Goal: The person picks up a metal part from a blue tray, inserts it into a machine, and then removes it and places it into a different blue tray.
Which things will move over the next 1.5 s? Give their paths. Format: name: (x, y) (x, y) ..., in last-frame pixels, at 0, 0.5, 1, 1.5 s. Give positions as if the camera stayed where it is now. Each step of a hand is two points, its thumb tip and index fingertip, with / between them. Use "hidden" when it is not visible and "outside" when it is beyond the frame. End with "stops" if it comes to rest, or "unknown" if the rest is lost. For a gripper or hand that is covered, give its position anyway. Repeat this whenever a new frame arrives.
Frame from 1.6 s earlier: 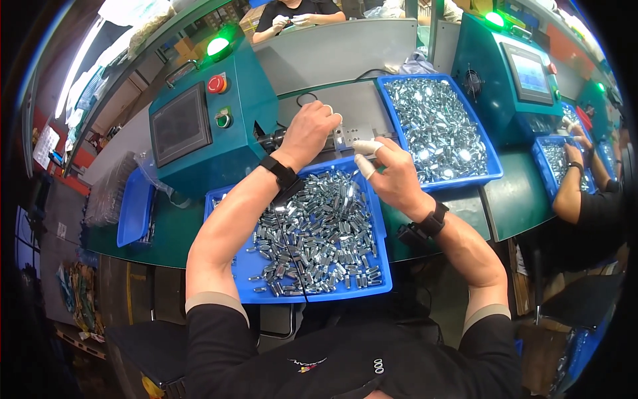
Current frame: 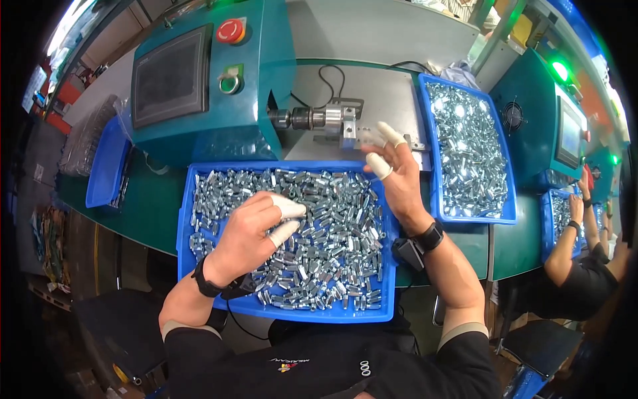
small silver metal part: hidden hidden (301, 200) (319, 179)
left hand: (291, 226)/(300, 211) (294, 216)/(294, 205) (300, 208)/(302, 197) (315, 187)/(317, 175)
right hand: (367, 156)/(375, 123) (374, 130)/(392, 107) (368, 107)/(384, 88) (441, 139)/(458, 125)

